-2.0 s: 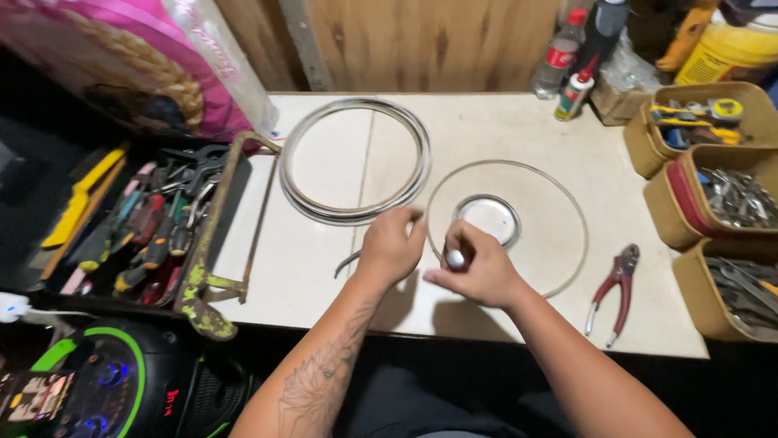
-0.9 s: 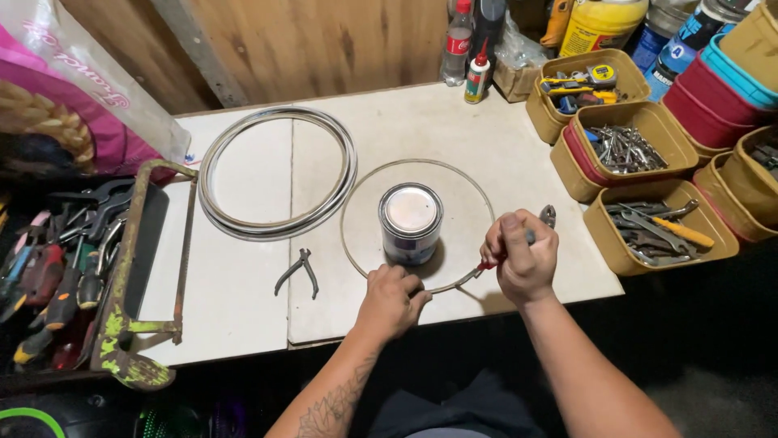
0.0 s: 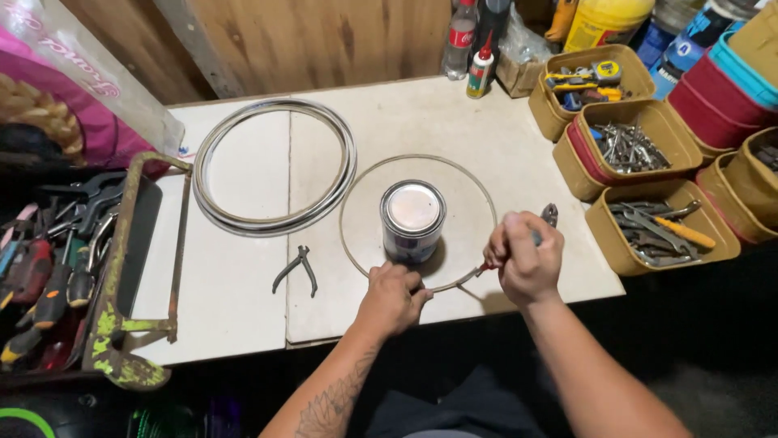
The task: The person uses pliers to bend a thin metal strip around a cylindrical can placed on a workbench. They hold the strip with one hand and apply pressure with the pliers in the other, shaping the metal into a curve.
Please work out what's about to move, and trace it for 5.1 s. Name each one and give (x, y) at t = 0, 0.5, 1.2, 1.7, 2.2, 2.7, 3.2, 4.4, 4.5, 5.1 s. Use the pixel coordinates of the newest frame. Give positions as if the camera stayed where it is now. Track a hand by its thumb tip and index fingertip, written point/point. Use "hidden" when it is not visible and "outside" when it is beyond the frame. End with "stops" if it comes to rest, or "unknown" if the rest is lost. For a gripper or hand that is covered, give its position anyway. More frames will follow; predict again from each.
red-handled metal file: (489, 265) (484, 270) (505, 265) (478, 274) (482, 269) (489, 267) (487, 268) (483, 273) (484, 274) (473, 279)
right hand: (503, 219)/(499, 254) (500, 224)/(498, 259) (557, 212)/(543, 237) (490, 238)/(483, 271) (499, 227)/(498, 265) (520, 227)/(522, 255) (505, 240)/(512, 265) (507, 243)/(508, 266) (509, 243)/(510, 266) (496, 257)/(484, 281)

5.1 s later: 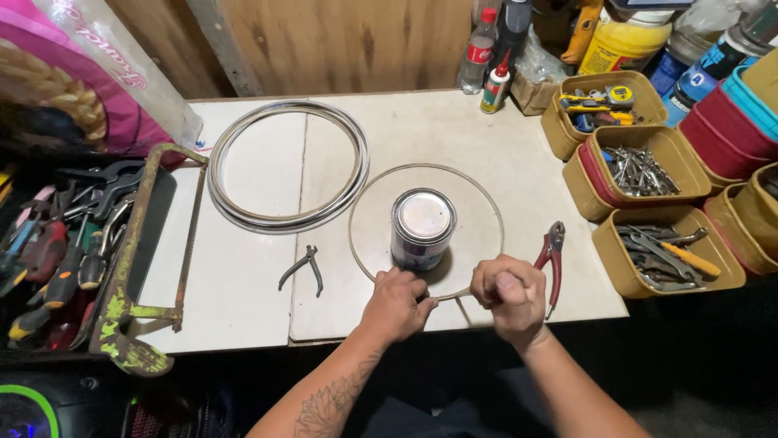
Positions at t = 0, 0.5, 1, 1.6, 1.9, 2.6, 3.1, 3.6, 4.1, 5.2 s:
red-handled metal file: (480, 290) (488, 285) (492, 287) (489, 288) (498, 291) (494, 287) (483, 285) (485, 286) (491, 291) (502, 287)
left hand: (437, 301)/(423, 299) (438, 302)/(423, 299) (436, 303)/(423, 300) (427, 300)/(416, 296) (424, 300)/(415, 295) (426, 300)/(415, 296) (427, 300)/(415, 296) (425, 301)/(414, 296) (429, 301)/(412, 299) (408, 300)/(399, 274)
right hand: (504, 270)/(491, 293) (523, 264)/(509, 288) (523, 270)/(513, 291) (506, 266)/(500, 285) (536, 261)/(524, 284) (526, 257)/(517, 279) (514, 245)/(489, 271) (499, 270)/(506, 291) (519, 271)/(515, 289) (545, 263)/(534, 280)

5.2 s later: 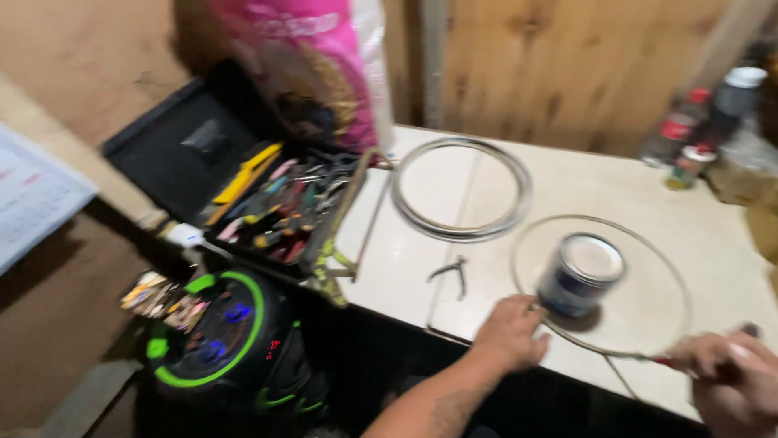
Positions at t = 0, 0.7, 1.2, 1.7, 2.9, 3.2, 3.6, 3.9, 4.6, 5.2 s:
red-handled metal file: (663, 360) hidden hidden (647, 354) (670, 327) (668, 330) (680, 339) (683, 340) (676, 341) (670, 338)
thin metal wire ring: (601, 287) (592, 286) (586, 276) (601, 284) (587, 276) stops
left hand: (547, 337)/(543, 310) (544, 339)/(540, 312) (547, 335)/(541, 317) (545, 332)/(545, 326) (577, 345)/(573, 337) stops

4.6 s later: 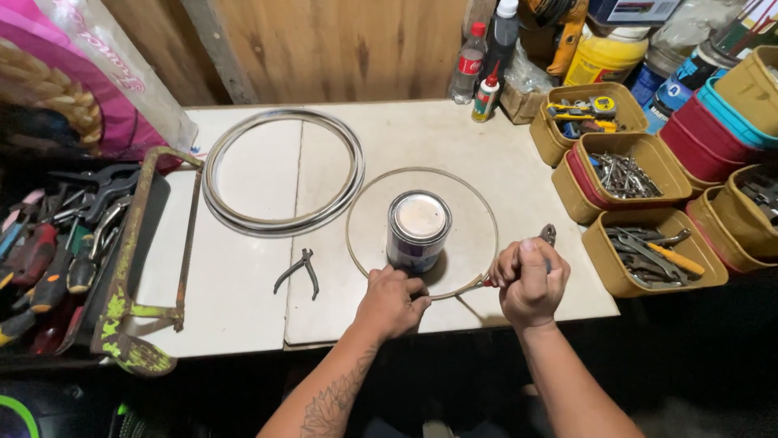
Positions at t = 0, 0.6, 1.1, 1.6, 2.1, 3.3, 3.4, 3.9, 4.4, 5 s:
right hand: (522, 241)/(516, 272) (511, 257)/(517, 280) (501, 251)/(502, 274) (514, 251)/(514, 273) (516, 251)/(515, 273) (490, 254)/(501, 282) (506, 241)/(507, 272) (547, 248)/(538, 275) (533, 251)/(529, 275) (525, 248)/(518, 274)

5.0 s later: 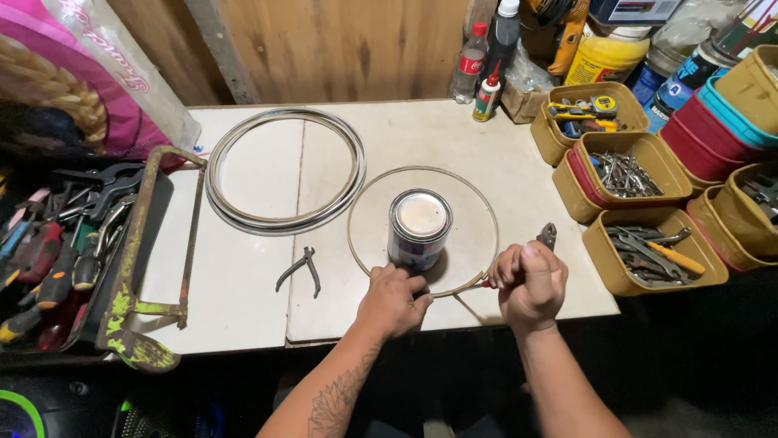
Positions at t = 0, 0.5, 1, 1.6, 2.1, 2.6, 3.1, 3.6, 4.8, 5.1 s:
red-handled metal file: (490, 282) (477, 282) (488, 284) (486, 283) (478, 282) (475, 279) (464, 280) (482, 284) (491, 281) (483, 284)
right hand: (525, 248)/(518, 273) (485, 263)/(494, 285) (525, 254)/(523, 276) (514, 254)/(512, 278) (498, 252)/(495, 282) (479, 260)/(486, 288) (459, 279)/(468, 292) (509, 259)/(507, 280) (529, 250)/(515, 276) (517, 252)/(507, 276)

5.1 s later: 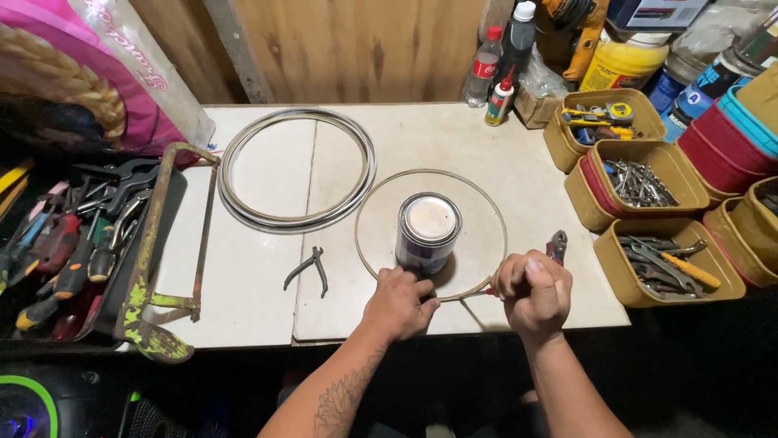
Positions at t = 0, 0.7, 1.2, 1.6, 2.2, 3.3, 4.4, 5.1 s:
left hand: (439, 302)/(427, 297) (439, 303)/(426, 298) (443, 361)/(439, 359) (340, 381)/(332, 373) (323, 369)/(315, 370) (336, 362)/(330, 366) (436, 310)/(431, 293) (435, 303)/(431, 297)
right hand: (529, 260)/(518, 284) (524, 257)/(512, 283) (522, 240)/(514, 267) (518, 237)/(511, 261) (513, 246)/(505, 272) (512, 253)/(507, 281) (515, 250)/(502, 275) (530, 247)/(509, 274)

